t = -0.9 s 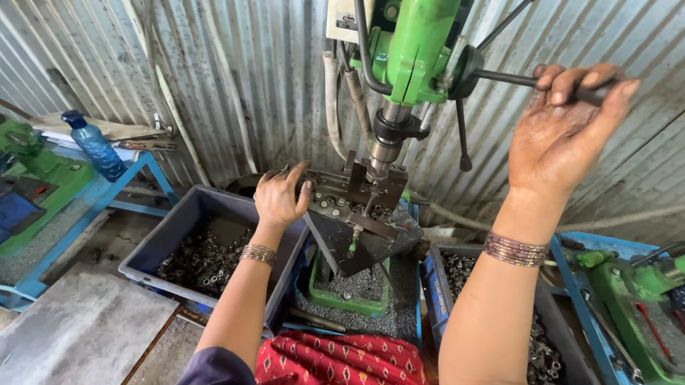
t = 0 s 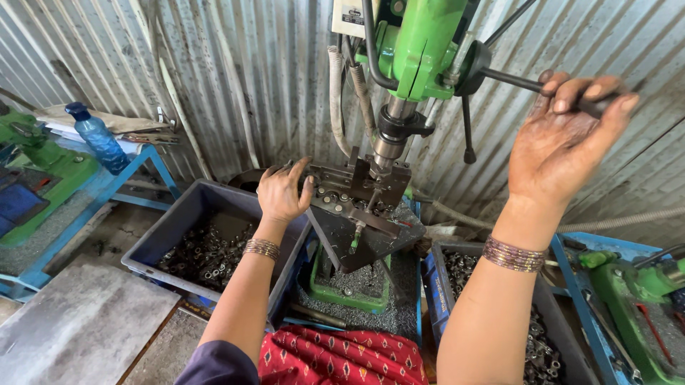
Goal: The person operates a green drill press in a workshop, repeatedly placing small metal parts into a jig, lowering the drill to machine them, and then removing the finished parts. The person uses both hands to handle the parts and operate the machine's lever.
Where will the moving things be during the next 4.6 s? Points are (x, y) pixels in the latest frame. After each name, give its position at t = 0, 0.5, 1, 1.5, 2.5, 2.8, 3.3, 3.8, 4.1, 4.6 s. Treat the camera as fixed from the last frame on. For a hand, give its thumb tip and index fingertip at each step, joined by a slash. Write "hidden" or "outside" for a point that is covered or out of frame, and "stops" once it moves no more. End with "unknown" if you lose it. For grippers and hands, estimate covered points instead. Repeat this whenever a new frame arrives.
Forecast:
black drill press feed handle: (518, 81) (517, 84) (507, 106) (531, 48) (515, 47) (514, 50) stops
flat steel jig clamp lever: (293, 171) (295, 172) (296, 173) (278, 233) stops
left hand: (310, 177)/(307, 156) (312, 177)/(308, 156) (316, 176)/(310, 157) (331, 199)/(312, 177) (344, 218)/(359, 208) (388, 239)/(376, 210) (390, 236)/(376, 222) (394, 214)/(387, 206) (374, 194)/(357, 191) (375, 187)/(372, 188)
right hand: (630, 112)/(580, 115) (632, 117)/(580, 120) (601, 139)/(561, 148) outside/(622, 34) (655, 5)/(607, 36) (671, 11)/(598, 37) (673, 17)/(594, 40) (672, 21)/(598, 43) (674, 30)/(602, 50) (679, 27)/(603, 52)

